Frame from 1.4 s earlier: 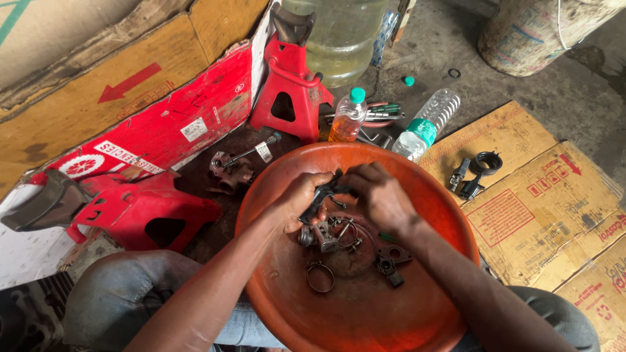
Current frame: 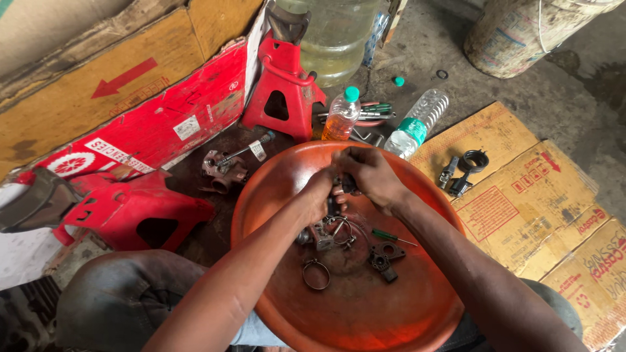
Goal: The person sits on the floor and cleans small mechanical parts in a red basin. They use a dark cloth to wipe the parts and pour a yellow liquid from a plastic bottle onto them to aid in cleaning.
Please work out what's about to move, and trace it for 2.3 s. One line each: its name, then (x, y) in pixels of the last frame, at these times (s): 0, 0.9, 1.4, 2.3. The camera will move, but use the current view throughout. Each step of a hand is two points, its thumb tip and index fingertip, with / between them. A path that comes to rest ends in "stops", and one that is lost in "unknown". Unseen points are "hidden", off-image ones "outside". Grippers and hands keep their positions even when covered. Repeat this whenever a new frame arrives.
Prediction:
small black mechanical part: (334, 198) (329, 187) (327, 181) (339, 181)
dark cloth: (349, 183) (372, 198) (371, 166) (359, 175)
left hand: (340, 168)/(341, 179) (380, 179)/(382, 178) (342, 180)/(337, 170) (339, 155)/(349, 170)
right hand: (338, 155)/(339, 171) (352, 127)/(353, 156) (365, 174)/(365, 155) (353, 126)/(358, 152)

